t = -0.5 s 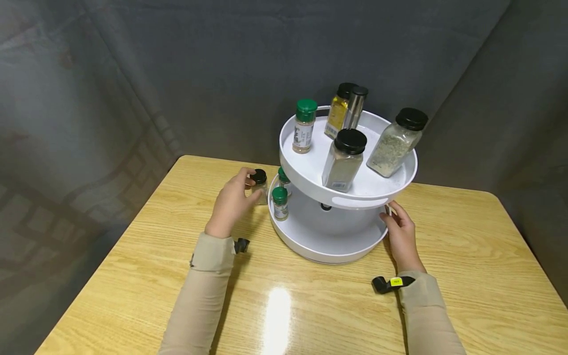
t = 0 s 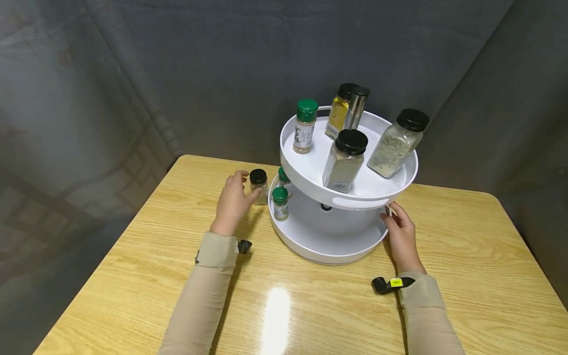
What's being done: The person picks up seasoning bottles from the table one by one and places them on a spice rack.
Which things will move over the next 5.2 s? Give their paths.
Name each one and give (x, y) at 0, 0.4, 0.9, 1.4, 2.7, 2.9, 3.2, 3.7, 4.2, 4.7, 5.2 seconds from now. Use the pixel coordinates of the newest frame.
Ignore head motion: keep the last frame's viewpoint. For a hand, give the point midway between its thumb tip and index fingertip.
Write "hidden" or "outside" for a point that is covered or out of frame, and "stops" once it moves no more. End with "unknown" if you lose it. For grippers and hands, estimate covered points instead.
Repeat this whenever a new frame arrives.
small glass spice jar with black lid: (259, 186) (258, 186) (258, 187) (259, 187) (256, 191) (254, 191) (251, 187) (249, 185) (251, 186) (260, 192) (275, 198)
left hand: (256, 182) (258, 181) (261, 181) (261, 181) (259, 187) (258, 187) (255, 185) (250, 185) (248, 186) (259, 189) (275, 195)

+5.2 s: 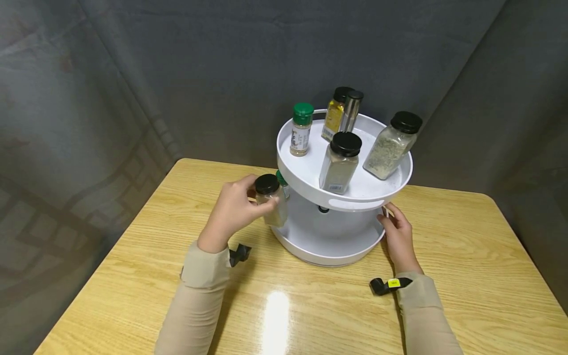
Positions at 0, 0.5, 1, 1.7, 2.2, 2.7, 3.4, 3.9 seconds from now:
small glass spice jar with black lid: (272, 200) (282, 206) (291, 213) (298, 218) (302, 220) (304, 225) stops
left hand: (272, 197) (286, 202) (297, 208) (307, 214) (312, 215) (314, 219) stops

